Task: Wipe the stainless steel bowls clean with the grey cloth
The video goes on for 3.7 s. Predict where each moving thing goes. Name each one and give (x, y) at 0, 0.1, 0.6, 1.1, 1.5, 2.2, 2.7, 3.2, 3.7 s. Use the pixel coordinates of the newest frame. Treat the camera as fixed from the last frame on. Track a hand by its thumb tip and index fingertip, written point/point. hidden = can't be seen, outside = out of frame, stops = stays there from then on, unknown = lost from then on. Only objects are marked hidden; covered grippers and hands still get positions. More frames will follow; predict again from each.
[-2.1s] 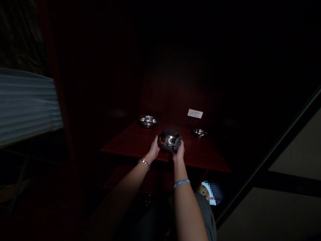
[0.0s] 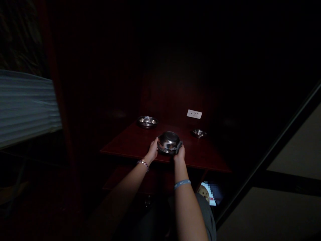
grey cloth: hidden (178, 147) (179, 146) (178, 146) (176, 149) (179, 147) (177, 150) (176, 150) (181, 140)

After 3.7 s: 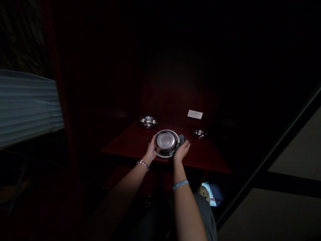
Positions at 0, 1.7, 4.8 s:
grey cloth: (181, 140) (162, 134) hidden
right hand: (187, 142)/(185, 141) (156, 143)/(155, 134) unknown

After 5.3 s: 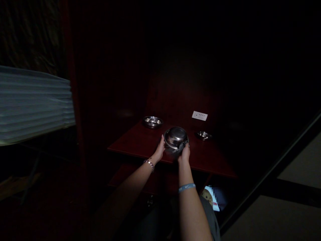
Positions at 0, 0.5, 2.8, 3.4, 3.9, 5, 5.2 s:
stainless steel bowl: (176, 139) (171, 145) (171, 141) (178, 143) stops
grey cloth: (180, 149) (180, 147) (173, 150) (181, 151) stops
left hand: (163, 135)/(172, 138) (159, 136)/(164, 137) (159, 136)/(165, 137) (170, 139)/(172, 145) (170, 138)/(174, 143) (172, 139)/(173, 145) (171, 139)/(173, 146)

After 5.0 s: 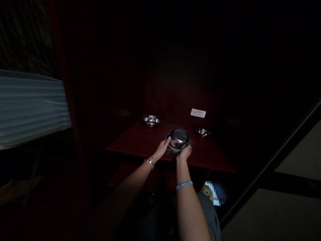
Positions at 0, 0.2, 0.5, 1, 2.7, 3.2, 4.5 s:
left hand: (171, 137)/(172, 144) (171, 137)/(172, 144) (170, 138)/(172, 144) (170, 138)/(172, 143) (164, 134)/(172, 137) (163, 135)/(167, 136) unknown
right hand: (189, 145)/(186, 142) (189, 145)/(187, 142) (188, 145)/(187, 142) (188, 145)/(186, 143) (188, 144)/(185, 141) (185, 145)/(181, 144) (185, 138)/(183, 140)

